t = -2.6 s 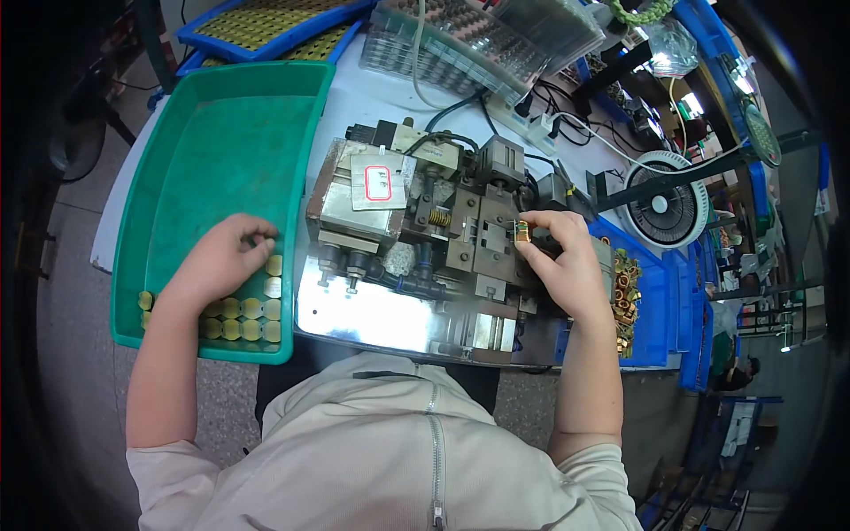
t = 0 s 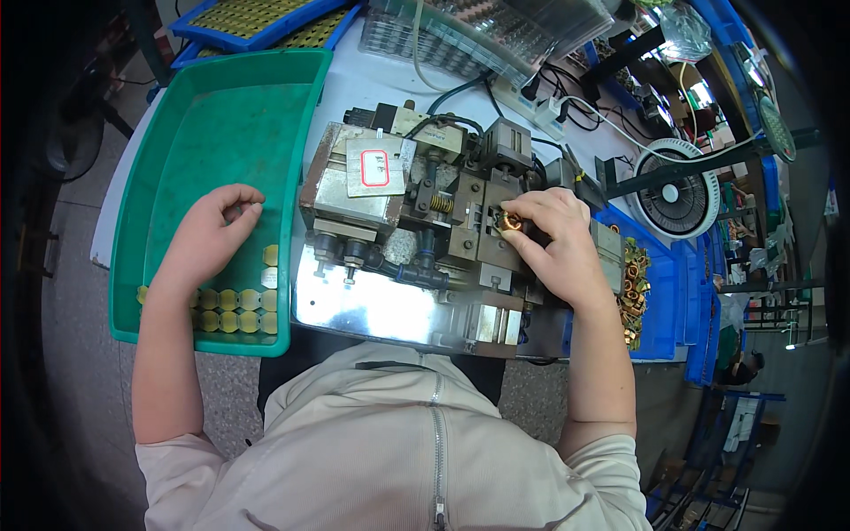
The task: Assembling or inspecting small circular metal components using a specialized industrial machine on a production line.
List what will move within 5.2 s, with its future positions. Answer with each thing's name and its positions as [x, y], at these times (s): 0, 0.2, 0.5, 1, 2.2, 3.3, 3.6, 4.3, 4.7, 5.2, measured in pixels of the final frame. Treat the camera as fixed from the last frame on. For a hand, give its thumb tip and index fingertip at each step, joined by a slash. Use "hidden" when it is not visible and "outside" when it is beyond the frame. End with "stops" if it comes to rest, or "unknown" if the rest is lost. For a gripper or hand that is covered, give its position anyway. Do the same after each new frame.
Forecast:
copper coil with yellow base: [511, 222] [511, 224] [504, 221] [504, 225] [542, 238] [539, 235] [541, 234] [537, 235] [604, 224] [590, 249]
right hand: [514, 236]/[508, 211] [518, 236]/[508, 213] [524, 242]/[505, 220] [528, 247]/[507, 219] [615, 274]/[626, 261] [617, 273]/[627, 261] [620, 275]/[630, 263] stops

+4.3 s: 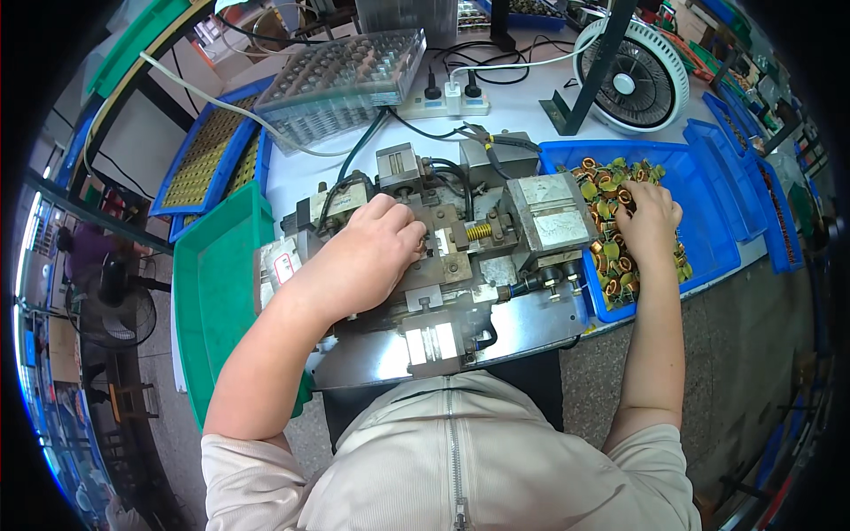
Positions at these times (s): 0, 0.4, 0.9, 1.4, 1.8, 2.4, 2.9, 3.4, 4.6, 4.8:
copper coil with yellow base: [421, 246] [422, 210] [360, 265] [354, 279] [329, 292] [281, 323] [293, 322] [275, 333] stops
copper coil with yellow base: hidden hidden hidden hidden [668, 193] [687, 170] [574, 166] [449, 218] [433, 233] [434, 233]
left hand: [417, 251]/[415, 237] [404, 227]/[415, 201] [341, 283]/[346, 246] [348, 309]/[349, 263] [327, 319]/[318, 270] [285, 335]/[285, 323] [289, 324]/[293, 315] [260, 323]/[261, 309] [249, 324]/[247, 310] [250, 324]/[249, 310]
right hand: [625, 209]/[628, 185] [625, 206]/[629, 183] [629, 204]/[630, 183] [661, 190]/[661, 168] [656, 186]/[666, 177] [677, 171]/[685, 156] [570, 182]/[571, 143] [457, 234]/[445, 206] [445, 243]/[425, 224] [443, 243]/[424, 226]

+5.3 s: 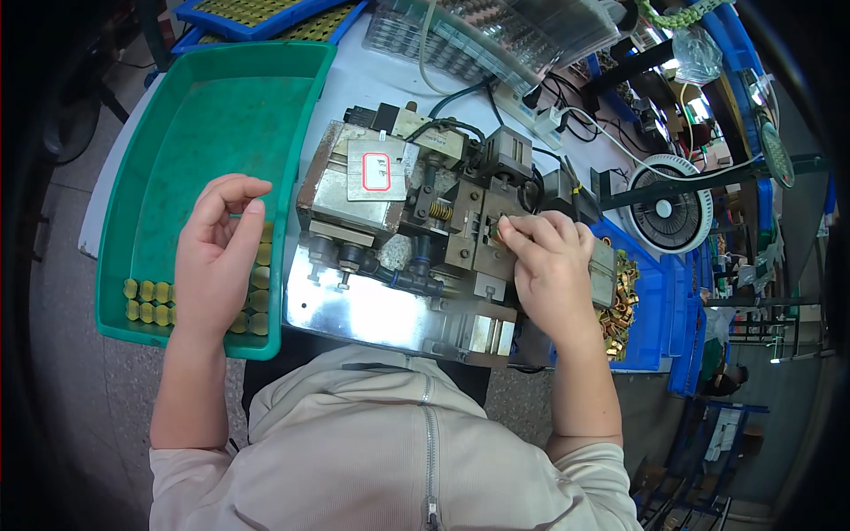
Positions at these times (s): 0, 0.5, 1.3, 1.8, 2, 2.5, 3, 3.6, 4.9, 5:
copper coil with yellow base: [501, 228] [494, 230] [496, 230] [465, 185] [447, 160] [379, 79] [267, 193] [278, 211] [270, 212] [270, 212]
copper coil with yellow base: hidden hidden hidden hidden [622, 298] [640, 297] [673, 301] [635, 257] [519, 226] [520, 226]
left hand: [256, 210]/[266, 192] [420, 217]/[442, 203] [490, 232]/[496, 221] unknown
right hand: [519, 250]/[505, 223] [518, 252]/[503, 219] [621, 310]/[626, 308] [614, 290]/[623, 298] [613, 290]/[623, 299] [632, 296]/[642, 298] [681, 309]/[674, 292] [642, 272]/[642, 245] [524, 241]/[521, 215] [524, 242]/[521, 215]

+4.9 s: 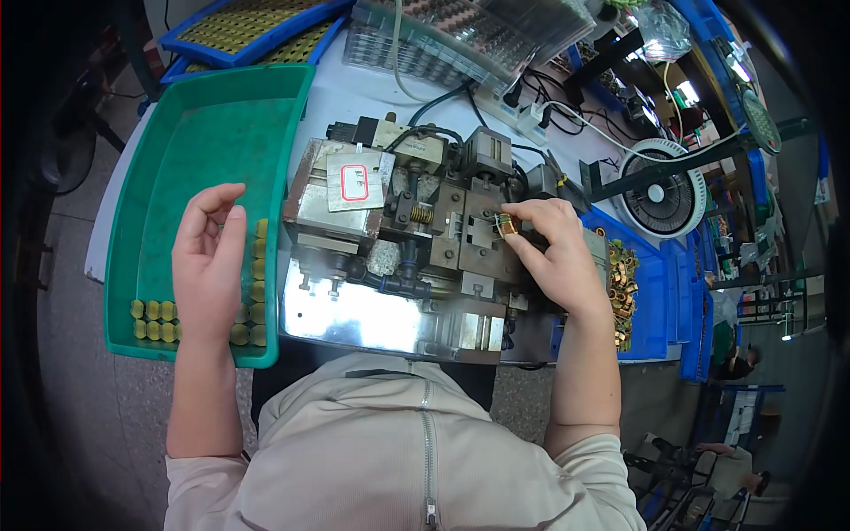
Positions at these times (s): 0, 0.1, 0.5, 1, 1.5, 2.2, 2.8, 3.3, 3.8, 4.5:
copper coil with yellow base: [506, 224] [507, 224] [504, 229] [495, 227] [494, 228] [483, 232] [472, 229] [472, 229] [440, 115] [271, 200]
left hand: [238, 216]/[242, 190] [238, 217]/[242, 190] [241, 218]/[245, 193] [244, 219]/[249, 194] [245, 221]/[250, 197] [353, 217]/[374, 193] [475, 234]/[486, 222] [472, 233]/[485, 220] [438, 141]/[438, 105] [263, 209]/[261, 194]
right hand: [512, 239]/[506, 214] [512, 239]/[507, 213] [511, 240]/[504, 216] [504, 241]/[496, 217] [508, 243]/[492, 221] [512, 251]/[487, 227] [639, 324]/[641, 312] [607, 296]/[617, 297] [623, 290]/[629, 296] [667, 298]/[666, 282]

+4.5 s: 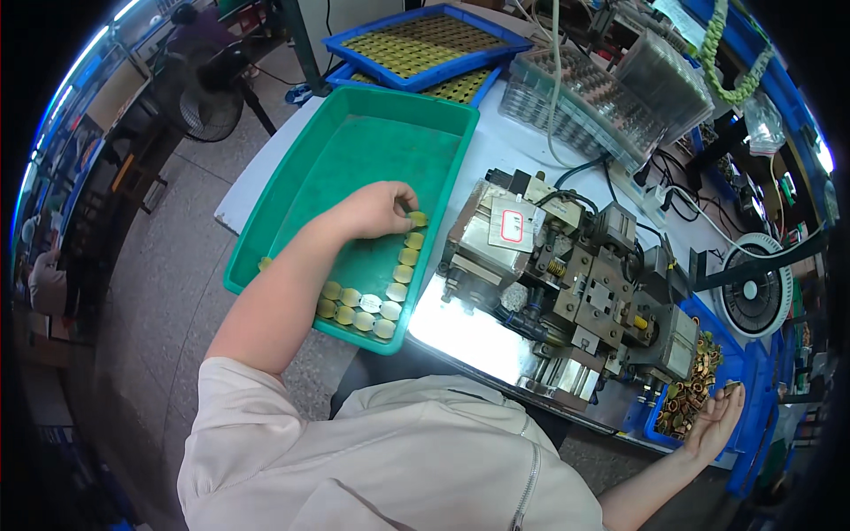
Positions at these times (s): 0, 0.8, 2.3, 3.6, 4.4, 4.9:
copper coil with yellow base: [732, 388] [650, 313] [608, 296] [599, 295] [637, 290] [622, 291]
left hand: [411, 225]/[411, 210] [418, 223]/[420, 221] [425, 203]/[435, 190] [577, 279]/[590, 268] [610, 284]/[628, 271] [590, 275]/[610, 272]
right hand: [737, 394]/[740, 380] [643, 327]/[653, 302] [609, 311]/[609, 288] [619, 319]/[606, 290] [672, 427]/[682, 418] [683, 416]/[690, 411]

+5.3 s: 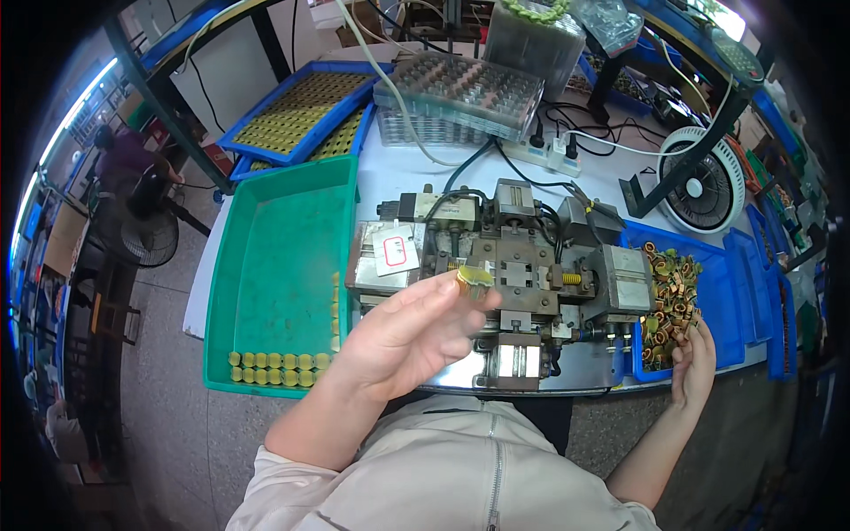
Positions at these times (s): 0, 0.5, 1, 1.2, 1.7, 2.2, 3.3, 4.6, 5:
copper coil with yellow base: [474, 279] [460, 287] [461, 310] [462, 316] [372, 298] [317, 335] [320, 342] hidden hidden
copper coil with yellow base: hidden [696, 328] [689, 322] [688, 321] [689, 321] hidden [544, 265] [531, 267] [528, 268]
left hand: [447, 286]/[476, 276] [432, 298]/[465, 281] [457, 348]/[447, 290] [458, 350]/[449, 292] [381, 326]/[371, 277] [311, 345]/[319, 330] [328, 285]/[330, 260] [334, 281]/[335, 260] [337, 282]/[338, 262]
right hand: [693, 328]/[693, 316] [687, 320]/[695, 316] [680, 320]/[688, 315] [679, 320]/[689, 315] [680, 320]/[687, 316] [702, 315]/[704, 308] [552, 278]/[545, 250] [541, 279]/[529, 259] [539, 279]/[524, 260]

